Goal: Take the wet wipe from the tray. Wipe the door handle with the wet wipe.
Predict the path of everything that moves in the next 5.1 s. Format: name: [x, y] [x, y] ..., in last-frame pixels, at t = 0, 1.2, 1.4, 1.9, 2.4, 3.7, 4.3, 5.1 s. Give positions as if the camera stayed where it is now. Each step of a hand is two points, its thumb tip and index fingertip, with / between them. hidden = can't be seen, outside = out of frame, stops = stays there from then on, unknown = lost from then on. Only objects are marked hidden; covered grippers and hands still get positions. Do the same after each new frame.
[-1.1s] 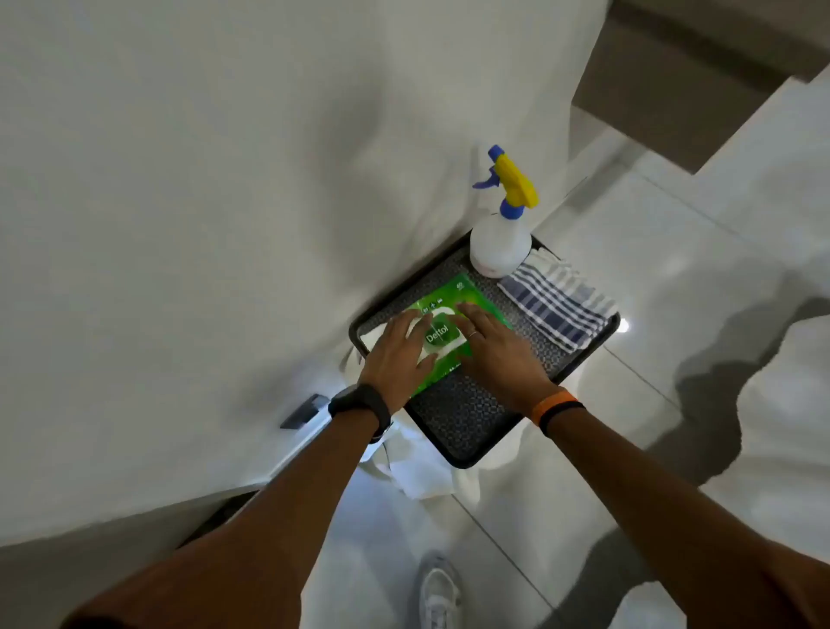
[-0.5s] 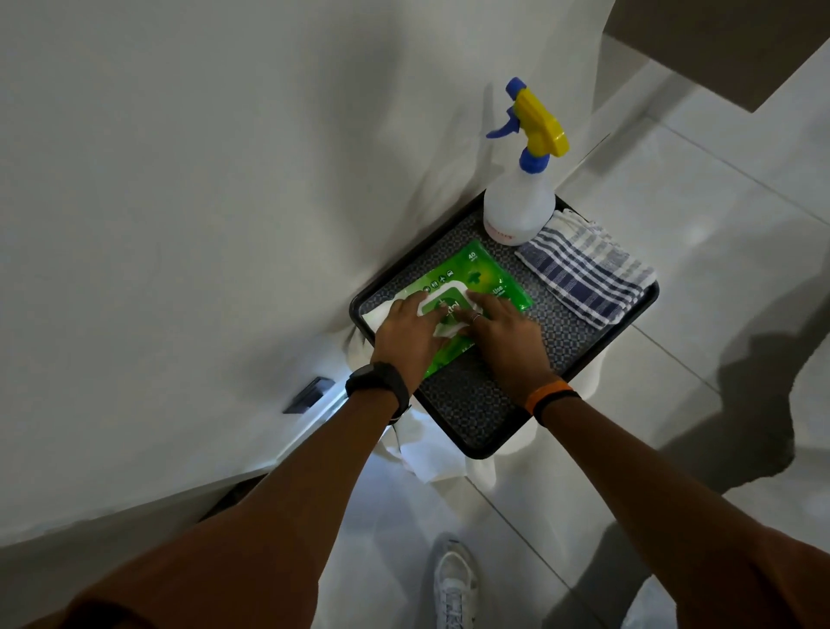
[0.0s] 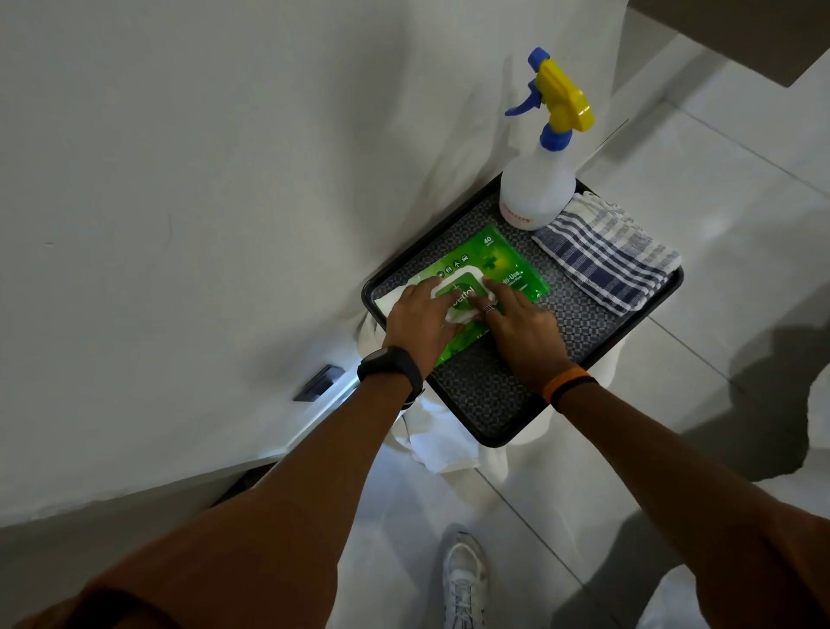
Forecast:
white wet wipe: hidden [464, 286] [464, 287] [480, 324] [132, 425] hidden hidden hidden
flip lid of green wet wipe pack: [463, 293] [457, 273] [458, 271] [464, 296] stops
left hand: [458, 319]/[457, 287] [444, 280]/[447, 266] [442, 279]/[445, 265] [436, 357]/[452, 318] [83, 445]/[92, 442] unknown
right hand: [491, 324]/[485, 296] [471, 292]/[482, 275] [479, 289]/[486, 274] [497, 325]/[496, 321] [147, 416]/[154, 397] unknown

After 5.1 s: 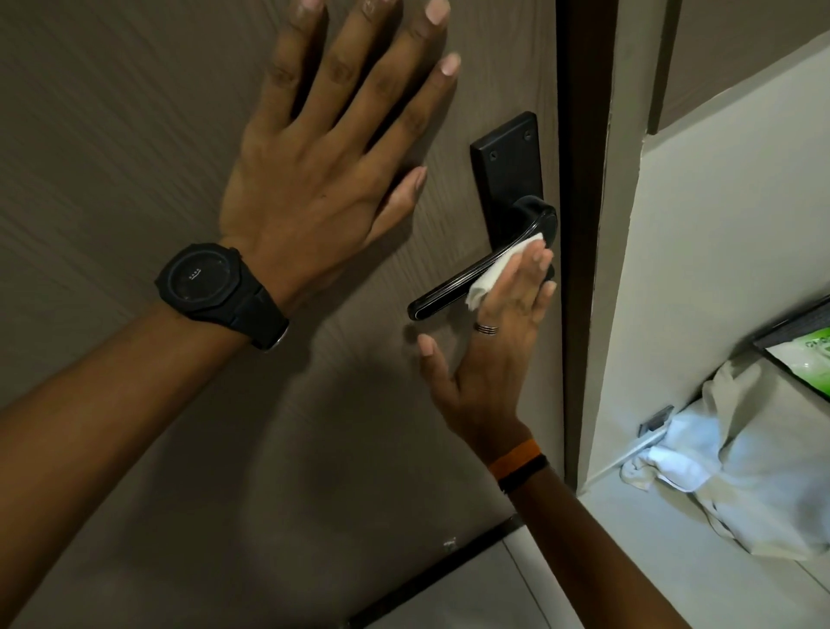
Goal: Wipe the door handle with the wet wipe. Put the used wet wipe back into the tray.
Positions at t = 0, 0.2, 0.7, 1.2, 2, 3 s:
white wet wipe: [499, 272] [415, 320] [413, 319] [416, 318] [479, 287] [799, 380]
left hand: [422, 147]/[437, 31] [420, 147]/[435, 32] [424, 147]/[440, 28] [424, 149]/[438, 32] [466, 270]/[446, 216] [771, 371]/[779, 365]
right hand: [426, 320]/[520, 253] [362, 384]/[430, 300] [369, 379]/[436, 293] [369, 388]/[429, 301] [494, 286]/[506, 264] [808, 363]/outside

